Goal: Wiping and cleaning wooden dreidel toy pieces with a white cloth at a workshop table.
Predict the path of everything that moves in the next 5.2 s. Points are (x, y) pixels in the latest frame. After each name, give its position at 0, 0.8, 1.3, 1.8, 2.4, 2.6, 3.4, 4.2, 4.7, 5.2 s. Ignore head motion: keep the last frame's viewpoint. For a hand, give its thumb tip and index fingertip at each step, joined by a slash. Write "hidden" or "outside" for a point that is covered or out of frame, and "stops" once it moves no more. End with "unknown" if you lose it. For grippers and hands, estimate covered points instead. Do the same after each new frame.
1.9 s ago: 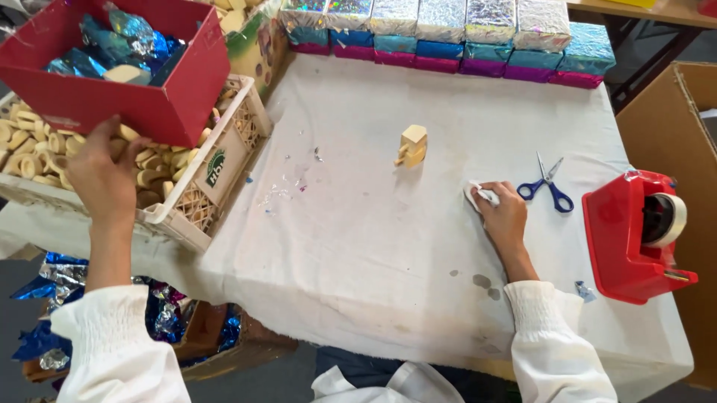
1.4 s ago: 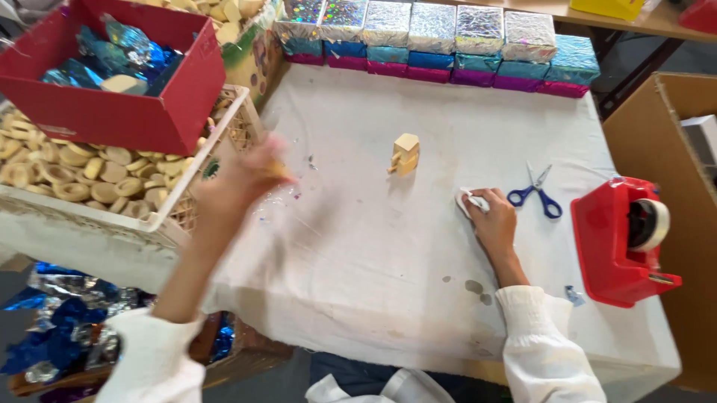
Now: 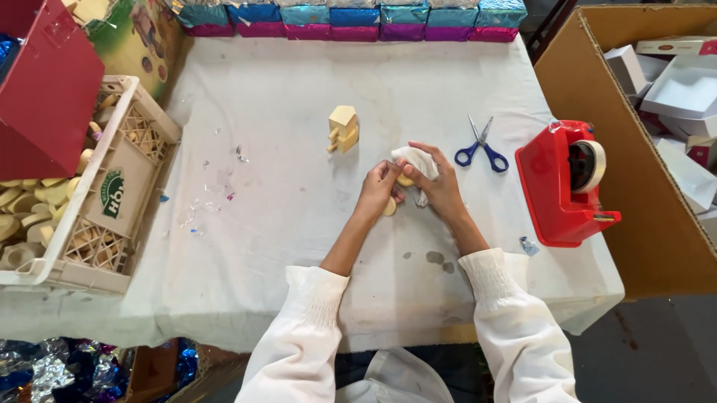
small round wooden disc: (404, 179) (418, 166) (406, 164) (411, 170) (416, 162) (415, 164) (411, 171) (408, 177) (401, 160) (410, 163)
left hand: (399, 161)/(404, 174) (419, 179)/(409, 156) (410, 176)/(399, 157) (415, 184)/(406, 163) (420, 173)/(425, 130) (426, 156)/(417, 128) (418, 183)/(405, 163) (415, 187)/(408, 162) (409, 172)/(399, 147) (409, 174)/(404, 153)
right hand: (406, 165)/(413, 145) (425, 156)/(415, 155) (417, 156)/(403, 152) (419, 157)/(416, 157) (429, 148)/(424, 151) (428, 155)/(423, 154) (420, 158)/(418, 161) (410, 165)/(412, 163) (423, 162)/(410, 154) (433, 153)/(426, 151)

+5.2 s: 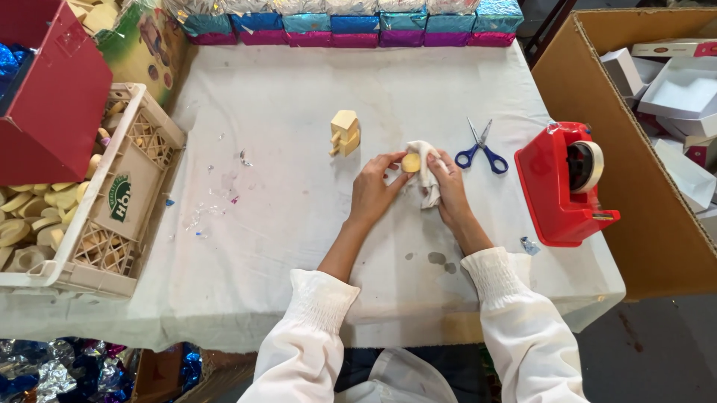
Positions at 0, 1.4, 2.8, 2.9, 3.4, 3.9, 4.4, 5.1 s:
right hand: (434, 153)/(427, 151) (422, 161)/(414, 154) (435, 151)/(426, 146) (409, 167)/(409, 151) (427, 154)/(420, 156) (410, 168)/(407, 155) (429, 154)/(423, 153) (425, 157)/(420, 156)

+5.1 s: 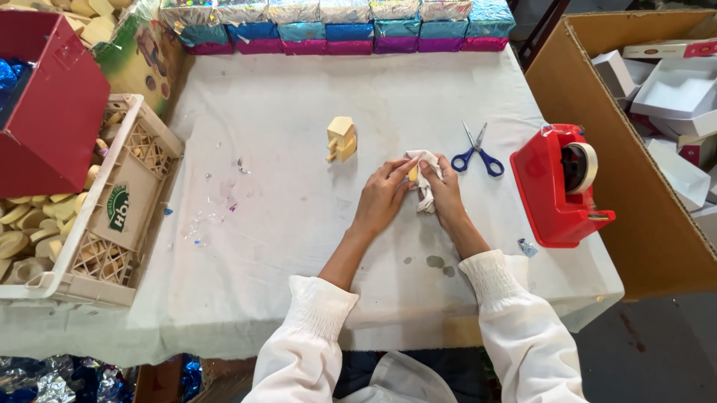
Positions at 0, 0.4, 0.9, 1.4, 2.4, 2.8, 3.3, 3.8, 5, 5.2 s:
white cloth: (425, 177) (419, 177) (431, 177) (419, 180) (421, 179) (421, 182) (430, 181) (425, 181) (410, 180) (424, 181)
small round wooden disc: (413, 172) (415, 175) (416, 178) (412, 176) (404, 173) (405, 175) (414, 172) (414, 174) (393, 161) (413, 171)
left hand: (411, 183)/(415, 159) (405, 183)/(408, 158) (419, 191)/(412, 165) (409, 186)/(410, 163) (409, 183)/(403, 158) (410, 186)/(404, 161) (419, 187)/(409, 161) (413, 188)/(409, 164) (391, 155)/(392, 154) (412, 175)/(413, 153)
right hand: (424, 160)/(419, 159) (422, 162)/(414, 157) (422, 160)/(420, 162) (406, 172)/(404, 156) (413, 167)/(411, 162) (414, 169)/(410, 162) (435, 157)/(426, 162) (420, 165)/(420, 160) (425, 159)/(403, 157) (424, 159)/(412, 149)

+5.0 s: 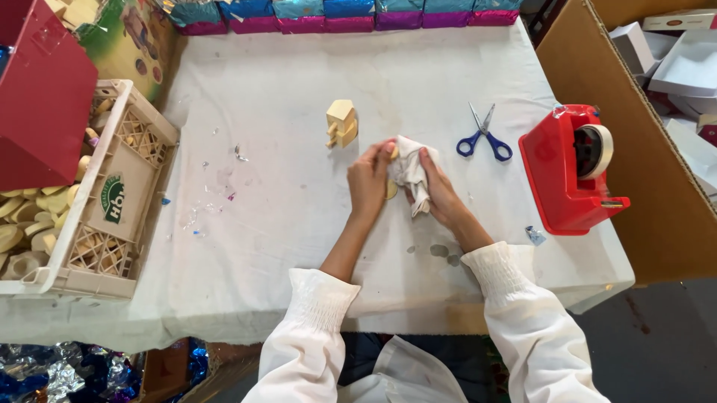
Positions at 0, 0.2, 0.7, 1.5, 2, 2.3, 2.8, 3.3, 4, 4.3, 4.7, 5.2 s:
white cloth: (411, 170) (425, 171) (437, 168) (434, 169) (427, 172) (428, 172) (436, 167) (416, 174) (427, 171) (424, 170) (429, 172) (418, 172)
small round wooden disc: (393, 151) (414, 161) (420, 161) (414, 159) (405, 157) (406, 156) (394, 161) (389, 164) hidden hidden hidden hidden
small round wooden disc: (390, 189) (390, 189) (390, 189) (390, 189) (390, 189) (390, 189) (390, 189) (401, 157) (404, 164) (405, 155) (410, 165) (405, 157)
left hand: (391, 144)/(392, 143) (413, 165)/(413, 142) (421, 177)/(418, 146) (421, 173)/(406, 146) (412, 167)/(400, 148) (416, 168)/(399, 152) (409, 172)/(386, 161) (406, 168)/(400, 144) (412, 174)/(406, 149) (413, 168)/(401, 139) (418, 172)/(414, 152) (405, 168)/(407, 146)
right hand: (426, 148)/(403, 146) (425, 148)/(413, 137) (435, 143)/(432, 145) (431, 145)/(424, 147) (414, 158)/(414, 150) (422, 150)/(421, 150) (436, 143)/(435, 142) (418, 151)/(405, 154) (417, 154)/(416, 147) (423, 150)/(409, 146) (425, 147)/(417, 148) (408, 158)/(405, 140)

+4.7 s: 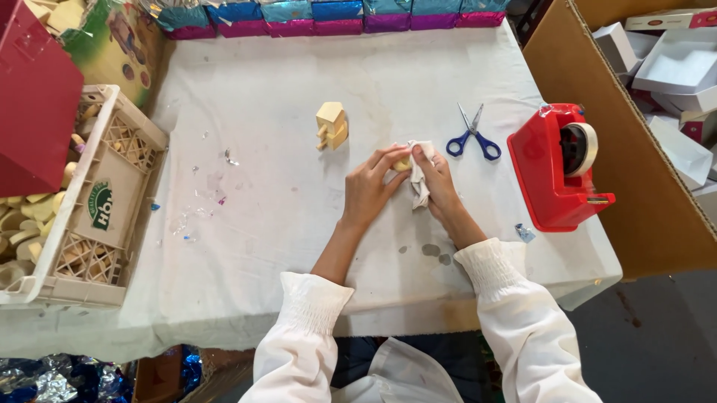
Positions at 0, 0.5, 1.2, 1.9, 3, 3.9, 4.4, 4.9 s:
left hand: (408, 172)/(404, 151) (396, 168)/(398, 145) (399, 166)/(390, 140) (399, 173)/(403, 144) (399, 166)/(394, 143) (414, 172)/(411, 145) (404, 168)/(401, 144) (404, 168)/(392, 142)
right hand: (416, 147)/(407, 147) (398, 157)/(396, 139) (409, 150)/(413, 156) (410, 152)/(413, 146) (405, 156)/(404, 141) (424, 144)/(416, 152) (409, 152)/(398, 148) (406, 156)/(407, 156)

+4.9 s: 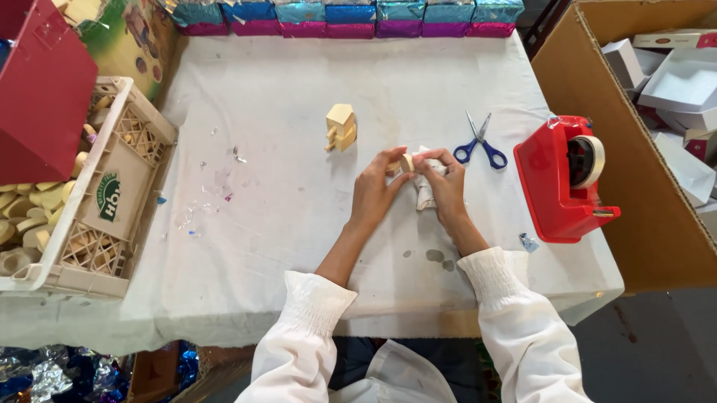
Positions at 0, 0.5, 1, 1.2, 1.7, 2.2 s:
small round wooden disc: (407, 163) (405, 161) (413, 168) (404, 159) (389, 167) (389, 167)
left hand: (414, 173)/(402, 146) (406, 173)/(398, 141) (414, 180)/(412, 153) (406, 170)/(398, 145) (377, 161)/(376, 153) outside
right hand: (416, 161)/(416, 161) (416, 157)/(406, 150) (428, 152)/(433, 152) (427, 161)/(427, 149) (423, 159)/(424, 147) (421, 163)/(423, 151)

